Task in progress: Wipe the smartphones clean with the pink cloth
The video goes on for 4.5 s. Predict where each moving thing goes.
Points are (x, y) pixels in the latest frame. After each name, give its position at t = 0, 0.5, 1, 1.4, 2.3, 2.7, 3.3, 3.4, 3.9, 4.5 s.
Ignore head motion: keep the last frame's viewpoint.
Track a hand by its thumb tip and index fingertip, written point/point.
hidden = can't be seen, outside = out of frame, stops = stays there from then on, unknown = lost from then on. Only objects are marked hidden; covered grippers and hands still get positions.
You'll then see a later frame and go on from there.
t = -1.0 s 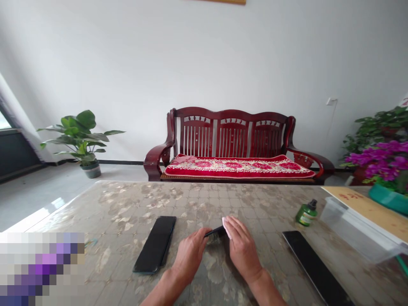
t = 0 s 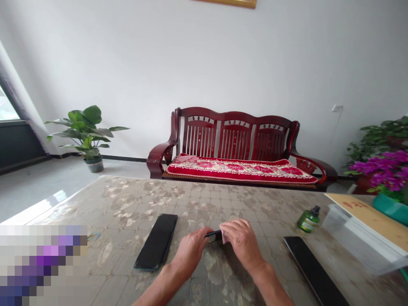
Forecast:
dark blue smartphone: (219, 235) (220, 234) (219, 234) (216, 232) (217, 234) (221, 233) (213, 229) (211, 233) (210, 230) (206, 232)
small pink cloth: (225, 236) (227, 217) (227, 230) (217, 229) (219, 228) (239, 220) (219, 215) (212, 217) (219, 217) (208, 219)
left hand: (207, 238)/(213, 237) (207, 238)/(213, 236) (207, 238)/(213, 235) (206, 234)/(211, 232) (207, 238)/(213, 235) (206, 237)/(211, 235) (206, 234)/(207, 233) (206, 233)/(207, 234) (205, 229)/(207, 229) (203, 227)/(205, 229)
right hand: (224, 230)/(218, 230) (232, 218)/(225, 216) (235, 233)/(225, 226) (222, 231)/(214, 224) (228, 229)/(219, 221) (241, 222)/(237, 216) (226, 218)/(217, 208) (219, 220)/(210, 209) (227, 222)/(217, 210) (218, 223)/(208, 210)

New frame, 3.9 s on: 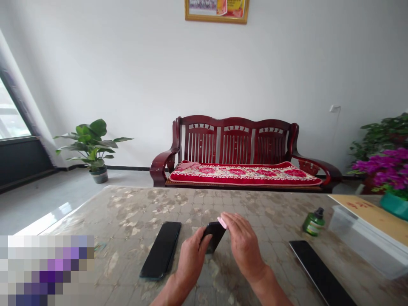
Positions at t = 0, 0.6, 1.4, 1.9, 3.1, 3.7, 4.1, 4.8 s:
dark blue smartphone: (214, 236) (210, 238) (211, 234) (217, 241) (219, 244) (221, 243) (217, 241) (219, 254)
small pink cloth: (222, 222) (210, 224) (222, 219) (206, 233) (218, 237) (241, 226) (237, 230) (225, 231)
left hand: (208, 235)/(210, 235) (207, 233)/(209, 235) (206, 233)/(204, 232) (207, 239)/(207, 238) (209, 247)/(211, 247) (208, 248)/(210, 247) (206, 243)/(208, 241) (209, 280)/(217, 247)
right hand: (230, 227)/(219, 215) (221, 228)/(210, 215) (221, 224)/(218, 214) (209, 236)/(202, 227) (224, 241)/(216, 229) (242, 228)/(238, 221) (239, 231)/(233, 226) (232, 235)/(224, 231)

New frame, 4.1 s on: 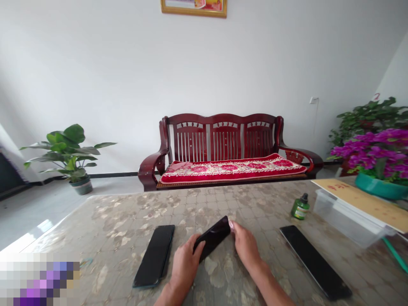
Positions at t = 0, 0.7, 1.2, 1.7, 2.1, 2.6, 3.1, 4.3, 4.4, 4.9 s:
dark blue smartphone: (212, 238) (215, 250) (217, 251) (212, 242) (223, 249) (217, 246) (224, 252) stops
small pink cloth: (231, 224) (220, 227) (219, 228) (230, 218) (232, 217) (217, 216) (222, 219) (218, 223) stops
left hand: (201, 242)/(203, 239) (206, 278)/(213, 244) (207, 282)/(213, 250) (202, 258)/(205, 239) (225, 280)/(237, 274) (229, 286)/(234, 276) (229, 284)/(234, 277) (222, 284)/(225, 265) stops
right hand: (233, 225)/(227, 221) (226, 230)/(218, 227) (225, 230)/(217, 227) (230, 218)/(227, 216) (233, 217)/(229, 215) (217, 215)/(214, 215) (225, 219)/(221, 220) (222, 224)/(216, 228) stops

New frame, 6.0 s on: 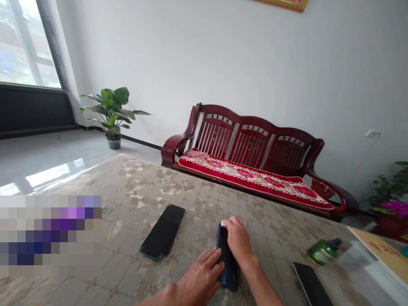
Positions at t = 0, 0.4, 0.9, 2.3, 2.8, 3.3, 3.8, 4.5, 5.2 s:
small pink cloth: (224, 224) (218, 229) (218, 235) (231, 231) (221, 237) (218, 238) (224, 245) (230, 252) (228, 248)
left hand: (214, 286)/(225, 268) (215, 287)/(225, 269) (220, 285)/(226, 269) (213, 282)/(225, 267) (220, 281)/(225, 267) (219, 277)/(222, 275) (219, 280)/(222, 277) stops
right hand: (228, 225)/(222, 227) (223, 231)/(216, 235) (224, 237)/(216, 241) (237, 234)/(227, 233) (227, 240)/(219, 244) (223, 241)/(216, 246) (230, 247)/(221, 251) (238, 250)/(227, 253) (236, 250)/(226, 250)

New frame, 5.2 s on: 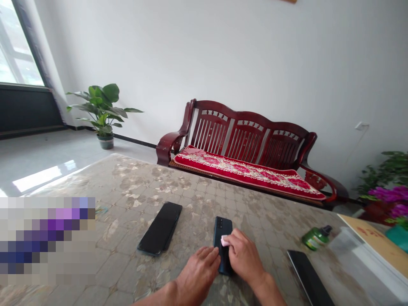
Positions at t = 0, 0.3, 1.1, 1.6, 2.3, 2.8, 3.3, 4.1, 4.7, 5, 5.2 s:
small pink cloth: (225, 241) (222, 234) (216, 230) (216, 230) (221, 243) (224, 240) (226, 228) (217, 230) (215, 240) (221, 234) (220, 244)
right hand: (233, 242)/(223, 243) (227, 238)/(220, 239) (220, 232)/(214, 235) (220, 233)/(214, 237) (227, 241)/(220, 245) (230, 241)/(224, 244) (231, 230)/(225, 234) (223, 233)/(216, 236) (221, 239)/(214, 243) (226, 235)/(219, 239) (227, 242)/(219, 247)

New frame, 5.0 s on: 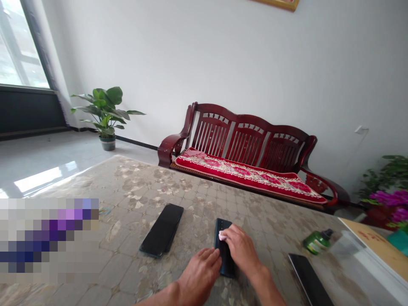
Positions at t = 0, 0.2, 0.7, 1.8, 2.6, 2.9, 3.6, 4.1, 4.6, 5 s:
dark blue smartphone: (224, 247) (224, 246) (224, 245) (225, 245) (222, 245) (222, 237) (224, 247) (226, 248) stops
small pink cloth: (222, 235) (221, 246) (226, 245) (240, 235) (244, 232) (246, 230) (245, 234) (228, 244) (226, 241) (227, 223)
left hand: (215, 272)/(221, 267) (216, 271)/(221, 269) (217, 271)/(222, 267) (214, 260)/(219, 264) (211, 239)/(231, 232) (206, 239)/(216, 221) (213, 275)/(217, 259) (218, 274)/(223, 268) (222, 277)/(222, 273) (224, 277)/(222, 274)
right hand: (227, 237)/(220, 241) (228, 244)/(220, 249) (232, 244)/(225, 247) (243, 237)/(241, 230) (247, 233)/(244, 226) (249, 232)/(247, 226) (247, 235)/(244, 230) (233, 246)/(224, 246) (233, 243)/(224, 245) (231, 226)/(225, 228)

